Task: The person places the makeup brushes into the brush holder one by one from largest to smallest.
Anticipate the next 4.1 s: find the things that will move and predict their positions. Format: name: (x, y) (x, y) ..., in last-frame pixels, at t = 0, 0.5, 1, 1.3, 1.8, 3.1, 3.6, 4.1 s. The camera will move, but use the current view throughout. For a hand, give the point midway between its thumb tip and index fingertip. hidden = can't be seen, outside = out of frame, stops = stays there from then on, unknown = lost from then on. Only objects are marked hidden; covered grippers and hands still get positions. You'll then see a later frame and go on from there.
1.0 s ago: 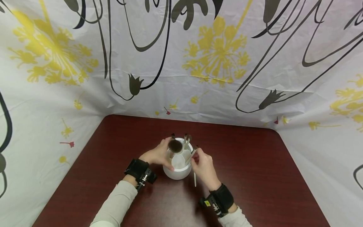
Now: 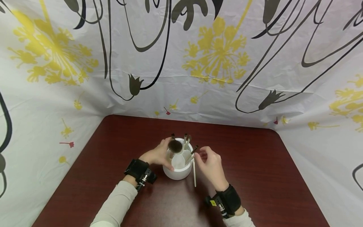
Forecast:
thin white makeup brush: (195, 172) (195, 172) (195, 172) (195, 172) (194, 172) (196, 171) (198, 167) (200, 159)
right hand: (200, 153) (204, 155) (200, 161) (199, 163) (198, 166) (198, 171) (200, 165) (202, 160)

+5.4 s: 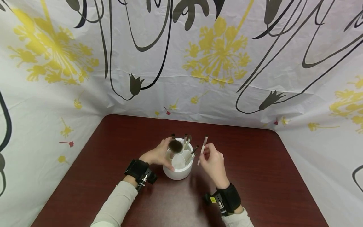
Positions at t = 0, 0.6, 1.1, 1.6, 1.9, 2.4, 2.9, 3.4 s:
thin white makeup brush: (202, 151) (200, 149) (195, 151) (193, 153) (192, 157) (191, 159) stops

